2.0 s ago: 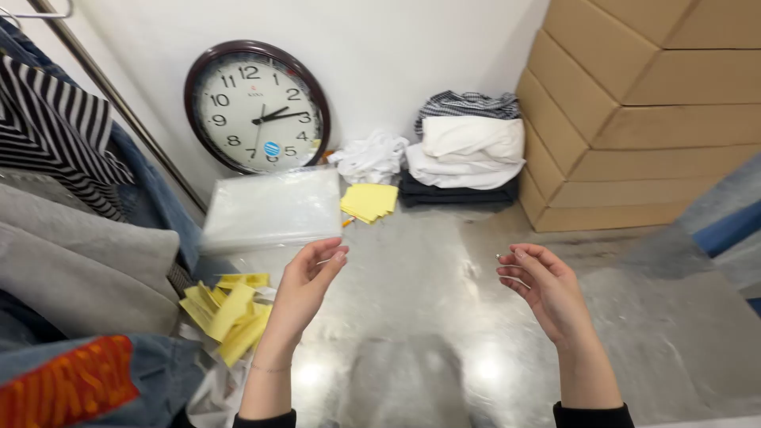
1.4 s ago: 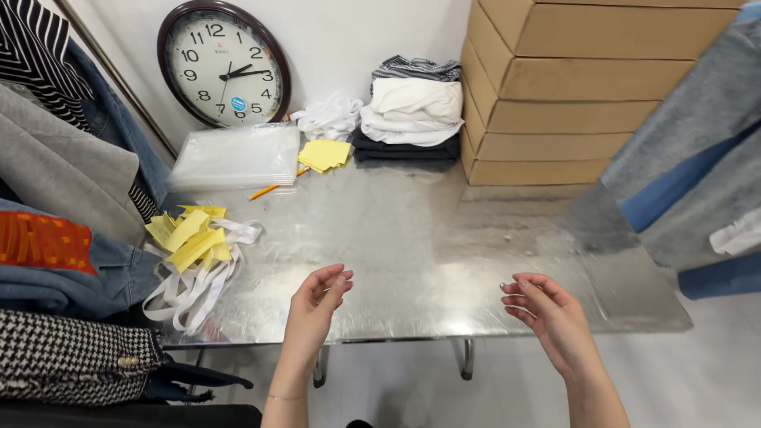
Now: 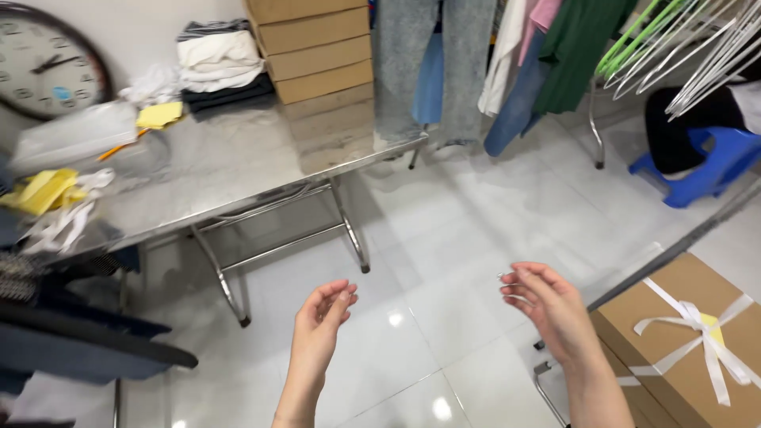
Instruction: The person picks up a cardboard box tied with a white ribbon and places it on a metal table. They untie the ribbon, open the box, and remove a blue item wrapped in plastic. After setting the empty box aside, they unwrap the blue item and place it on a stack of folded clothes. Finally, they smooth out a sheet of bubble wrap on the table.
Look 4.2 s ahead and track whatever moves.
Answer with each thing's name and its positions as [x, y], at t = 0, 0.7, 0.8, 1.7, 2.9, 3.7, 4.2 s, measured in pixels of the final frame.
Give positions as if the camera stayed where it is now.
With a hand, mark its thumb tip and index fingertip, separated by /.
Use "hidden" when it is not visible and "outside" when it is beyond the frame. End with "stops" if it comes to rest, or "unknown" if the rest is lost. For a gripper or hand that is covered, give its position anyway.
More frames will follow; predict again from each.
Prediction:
brown cardboard box with hinged lid: [692, 340] [692, 340] [692, 340] [692, 340] [687, 326] [751, 340] [702, 375]
white ribbon: [699, 326] [699, 326] [699, 326] [699, 326] [699, 326] [733, 320] [684, 363]
yellow paper note: [711, 327] [711, 327] [711, 327] [711, 327] [711, 327] [746, 318] [707, 358]
left hand: [344, 294]/[349, 285] outside outside outside [683, 411]/[663, 424] outside/[748, 427] outside
right hand: [521, 273]/[512, 269] outside outside outside outside outside outside

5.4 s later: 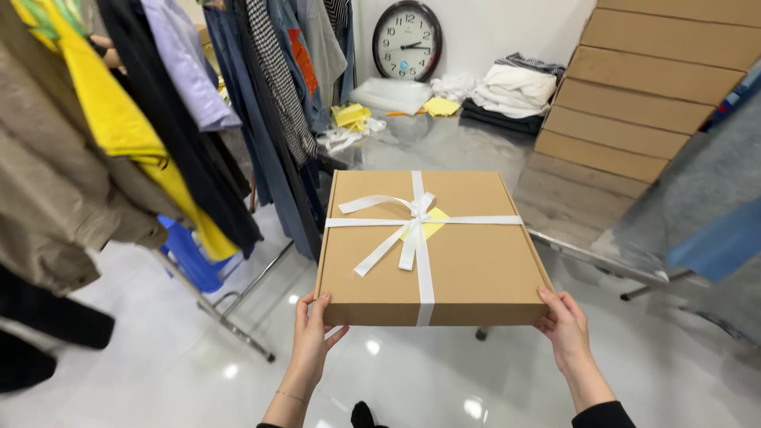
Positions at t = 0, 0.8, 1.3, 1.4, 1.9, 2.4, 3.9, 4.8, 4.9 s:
brown cardboard box with hinged lid: [426, 245] [440, 146] [444, 127] [444, 128] [446, 114] stops
white ribbon: [419, 220] [444, 139] [444, 126] [444, 127] [446, 125] stops
yellow paper note: [432, 222] [451, 143] [452, 129] [451, 131] [455, 126] [452, 128] [408, 99] [354, 108] [354, 108]
left hand: [325, 296]/[325, 295] [377, 147]/[374, 153] [386, 133]/[383, 141] [385, 137]/[383, 143] [413, 122]/[415, 117] [415, 125]/[420, 121] [394, 107]/[393, 110] [417, 106]/[418, 108] [429, 119]/[430, 116]
right hand: [542, 290]/[550, 307] [497, 194]/[503, 205] [487, 164]/[488, 173] [487, 164]/[488, 173] [467, 122]/[467, 124] [456, 126]/[460, 126] [421, 93]/[426, 90] [443, 118]/[452, 116] [444, 122]/[448, 123]

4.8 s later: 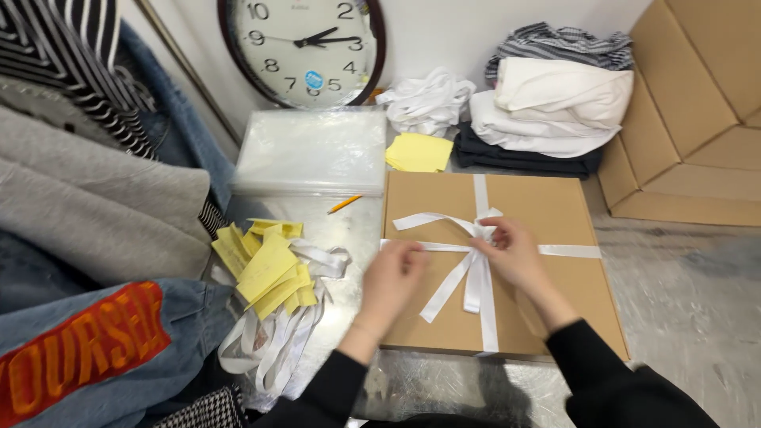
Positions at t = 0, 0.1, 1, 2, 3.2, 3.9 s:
white ribbon: [478, 247] [478, 248] [498, 238] [486, 249] [477, 251] [482, 254]
left hand: [426, 256]/[422, 249] [460, 277]/[452, 256] [487, 242]/[480, 239] [477, 254]/[478, 247] [471, 250]/[471, 249] [472, 254]/[471, 254]
right hand: [471, 240]/[482, 223] [470, 239]/[475, 236] [572, 264]/[590, 239] [534, 267]/[536, 265] [485, 256]/[486, 252] [490, 260]/[496, 257]

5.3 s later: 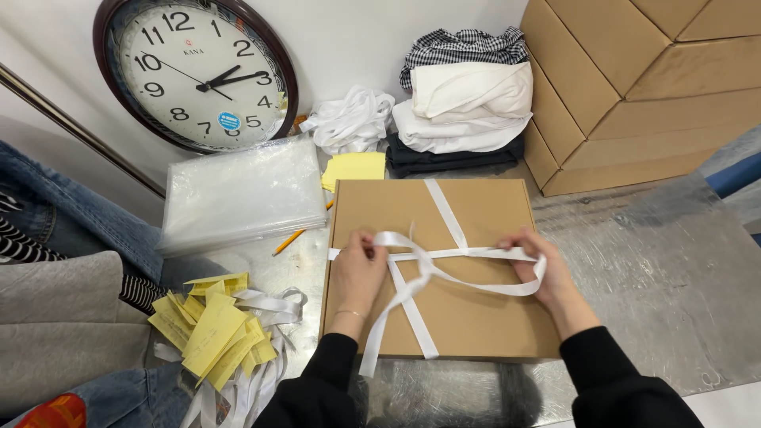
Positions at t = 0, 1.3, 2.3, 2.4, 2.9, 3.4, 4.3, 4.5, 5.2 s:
brown cardboard box with hinged lid: [438, 269] [438, 269] [438, 269] [438, 269] [444, 272] [446, 297] [497, 317] stops
white ribbon: [428, 262] [431, 250] [439, 257] [435, 252] [436, 255] [430, 243] [467, 183] [451, 170] [506, 204]
left hand: [378, 247]/[371, 243] [402, 297]/[395, 299] [383, 385]/[363, 406] [378, 372]/[372, 386] [361, 319]/[341, 290] [415, 281]/[379, 235] [461, 140]/[480, 171] [423, 78]/[446, 106] [535, 262]/[585, 262]
right hand: [520, 229]/[511, 247] [450, 226]/[455, 233] [473, 244]/[479, 220] [437, 262]/[443, 233] [439, 257]/[447, 260] [442, 229]/[450, 233] [501, 215]/[429, 256] [493, 244]/[430, 270] [545, 98]/[553, 148]

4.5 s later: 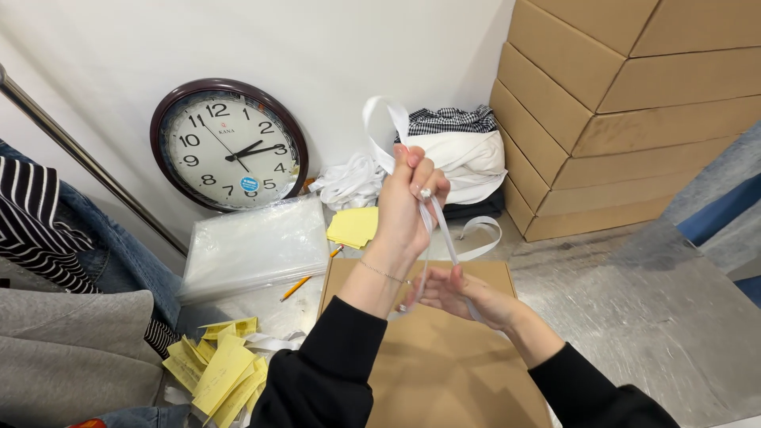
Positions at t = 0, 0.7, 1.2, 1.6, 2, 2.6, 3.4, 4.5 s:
white ribbon: [422, 208] [467, 233] [543, 200] [450, 245] [447, 230] [504, 215] [430, 234] [392, 287]
left hand: [398, 143]/[414, 162] [491, 277]/[543, 283] [514, 250]/[512, 287] [421, 140]/[426, 158] [344, 207]/[359, 218] [473, 262]/[483, 280] [454, 228]/[442, 236] [430, 291]/[414, 255]
right hand: [457, 264]/[412, 292] [484, 154]/[493, 188] [596, 118]/[577, 151] [479, 307]/[420, 324] [546, 224]/[532, 252] [620, 109]/[597, 158] [386, 301]/[394, 252] [369, 263]/[364, 272]

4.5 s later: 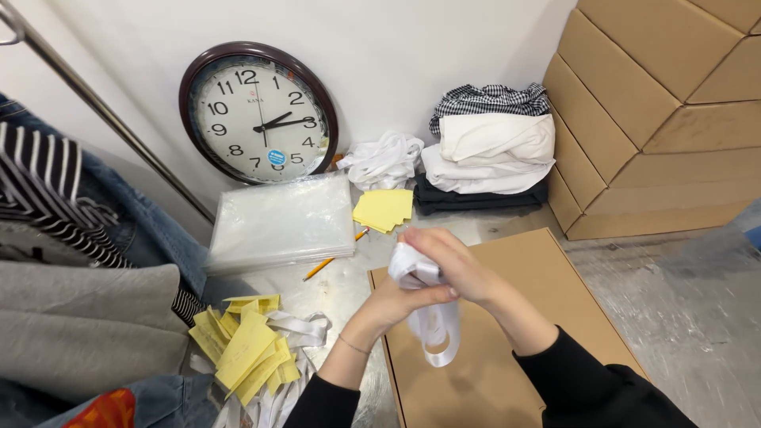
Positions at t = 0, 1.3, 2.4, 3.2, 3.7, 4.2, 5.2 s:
brown cardboard box with hinged lid: [499, 333] [499, 333] [474, 322] [471, 347] [478, 342] [440, 254] [425, 242]
white ribbon: [422, 291] [392, 150] [396, 165] [396, 165] [396, 165] hidden hidden
blue garment in clear plastic bag: hidden hidden hidden hidden outside outside [450, 294]
left hand: [463, 298]/[446, 252] [389, 187]/[381, 132] [391, 375]/[385, 368] outside outside/[364, 398] [354, 181]/[331, 148] [382, 288]/[364, 262]
right hand: [399, 263]/[392, 271] [472, 214]/[465, 223] [627, 321]/[625, 309] [663, 405]/[629, 388] [607, 372]/[618, 379] [566, 332]/[565, 338] [506, 259]/[502, 272]

